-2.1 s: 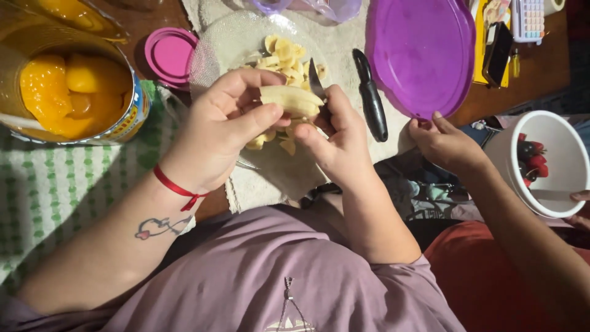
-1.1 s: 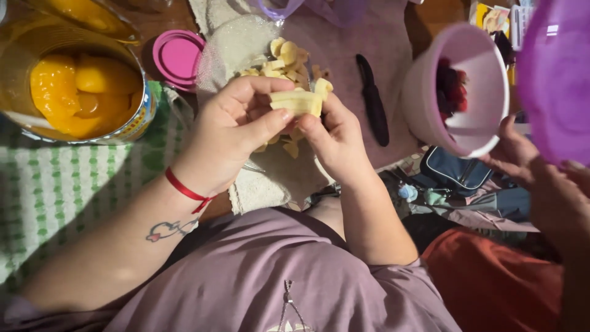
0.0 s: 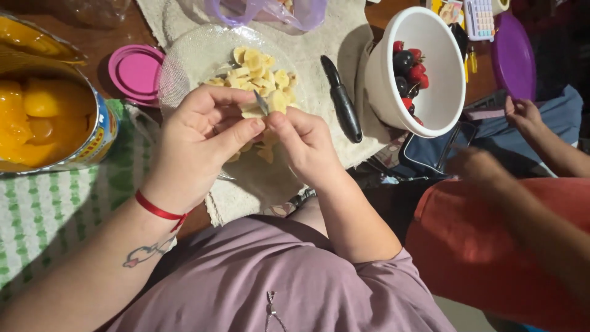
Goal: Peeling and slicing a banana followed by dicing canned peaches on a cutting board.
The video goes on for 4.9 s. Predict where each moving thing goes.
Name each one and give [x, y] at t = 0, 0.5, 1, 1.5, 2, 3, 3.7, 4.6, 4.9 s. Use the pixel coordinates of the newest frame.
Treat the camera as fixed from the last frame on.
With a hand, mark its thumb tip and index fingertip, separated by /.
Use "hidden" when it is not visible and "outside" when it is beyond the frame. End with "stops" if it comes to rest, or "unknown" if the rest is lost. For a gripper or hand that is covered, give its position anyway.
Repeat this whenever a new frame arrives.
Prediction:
peeled banana piece: [253, 110] [261, 107] [255, 110] [262, 113] [264, 113] [268, 114] [266, 112] hidden hidden
black-handled table knife: [263, 106] [274, 87] [265, 107] [270, 89] [263, 105] [268, 92] [269, 102] hidden hidden
clear glass plate: [229, 90] [229, 90] [229, 90] [229, 90] [229, 90] [229, 90] [229, 90] [213, 116] [207, 104]
left hand: [259, 127]/[253, 100] [257, 124]/[249, 100] [257, 126]/[253, 100] [260, 128]/[253, 107] [259, 125]/[255, 106] [257, 122]/[258, 107] [253, 115]/[256, 100] [190, 184]/[194, 155] [185, 180]/[194, 159]
right hand: [273, 117]/[271, 142] [268, 125]/[261, 107] [270, 124]/[268, 141] [268, 131]/[259, 105] [271, 127]/[263, 133] [269, 127]/[255, 112] [287, 119]/[292, 145] [394, 164]/[384, 159] [455, 154]/[432, 150]

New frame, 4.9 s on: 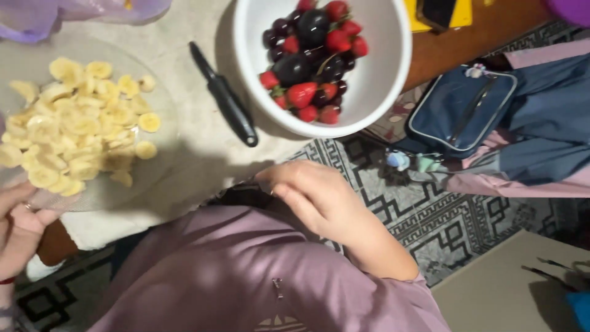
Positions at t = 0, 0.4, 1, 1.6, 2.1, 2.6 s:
black-handled table knife: hidden [375, 116] outside outside outside outside
clear glass plate: [78, 124] [36, 127] outside outside outside outside
left hand: [43, 212]/[35, 195] outside outside outside outside outside
right hand: [277, 189]/[260, 180] [396, 143]/[385, 127] outside outside outside outside

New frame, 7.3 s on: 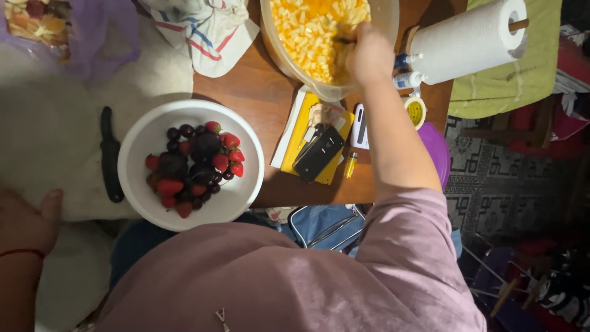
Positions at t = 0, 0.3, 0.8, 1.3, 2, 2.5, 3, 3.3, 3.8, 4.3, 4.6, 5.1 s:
black-handled table knife: [343, 40] [333, 67] [358, 13] [365, 75] [367, 72] [210, 134] [28, 125] outside outside outside outside outside
right hand: [362, 47]/[354, 40] [354, 62]/[344, 67] [371, 45]/[360, 39] [376, 83]/[371, 83] [378, 95]/[379, 89] [232, 151]/[235, 152] [71, 158]/[62, 148] outside outside outside outside outside

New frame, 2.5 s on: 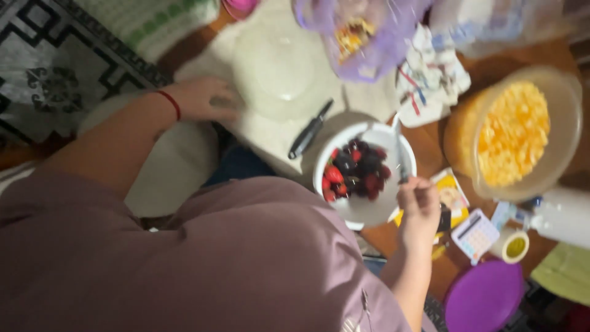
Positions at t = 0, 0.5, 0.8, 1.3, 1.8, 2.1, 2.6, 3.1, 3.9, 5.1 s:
black-handled table knife: [400, 161] [331, 90] [294, 82] [242, 29] [252, 48] [236, 51] [262, 70] [279, 81] [225, 15] [286, 98]
open tin can of peaches: hidden outside outside [240, 11] [263, 36] [247, 15] outside outside outside outside
small torn peach piece: hidden hidden hidden hidden hidden hidden [251, 12] [261, 39] hidden [225, 3]
left hand: [239, 116]/[234, 94] outside outside [254, 35]/outside [268, 57]/outside [245, 38]/outside [229, 5]/outside [226, 11]/outside [233, 13]/outside outside
right hand: [407, 182]/[411, 185] [345, 124]/[347, 116] [314, 106]/[318, 97] [279, 92]/[268, 57] [268, 94]/[263, 69] [248, 85]/[242, 62] [255, 106]/[264, 95] [287, 111]/[286, 98] [237, 57]/[233, 42] [275, 129]/[285, 122]

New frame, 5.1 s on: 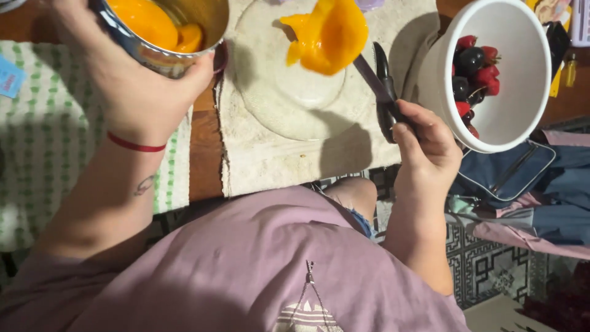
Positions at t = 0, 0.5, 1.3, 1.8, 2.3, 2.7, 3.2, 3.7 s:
black-handled table knife: [373, 83] [380, 66] [240, 65] [325, 68] [376, 89] [390, 92] [224, 81] [284, 70]
open tin can of peaches: [164, 28] [188, 31] [208, 38] [184, 36] [177, 38] [199, 43] [215, 48] [201, 34]
ragged peach half: [330, 35] [274, 54] stops
round peach half: hidden hidden hidden [266, 32] [344, 61] [331, 68] stops
round peach half: hidden hidden hidden [191, 39] [181, 39] [189, 53] [205, 57] [209, 27]
left hand: [203, 48]/outside [217, 58]/outside [243, 53]/outside [229, 57]/outside [204, 57]/outside [235, 52]/outside [243, 81]/[156, 5] [213, 60]/outside
right hand: [397, 125]/[404, 107] [436, 101]/[425, 100] [296, 92]/[274, 79] [354, 103]/[357, 80] [402, 119]/[397, 101] [462, 128]/[437, 125] [263, 98]/[248, 83] [325, 104]/[322, 82]

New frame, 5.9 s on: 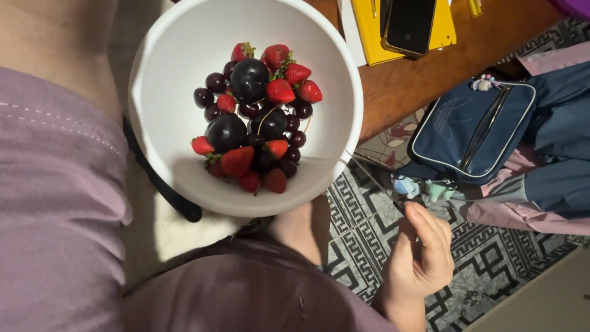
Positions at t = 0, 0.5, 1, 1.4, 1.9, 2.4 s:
black-handled table knife: [376, 181] [374, 184] [366, 178] [326, 168] [90, 96] [97, 2]
right hand: [405, 220]/[410, 211] [401, 218]/[404, 209] [395, 213]/[399, 204] [366, 209]/[369, 197] [126, 192]/[127, 145] [69, 41]/[99, 24]

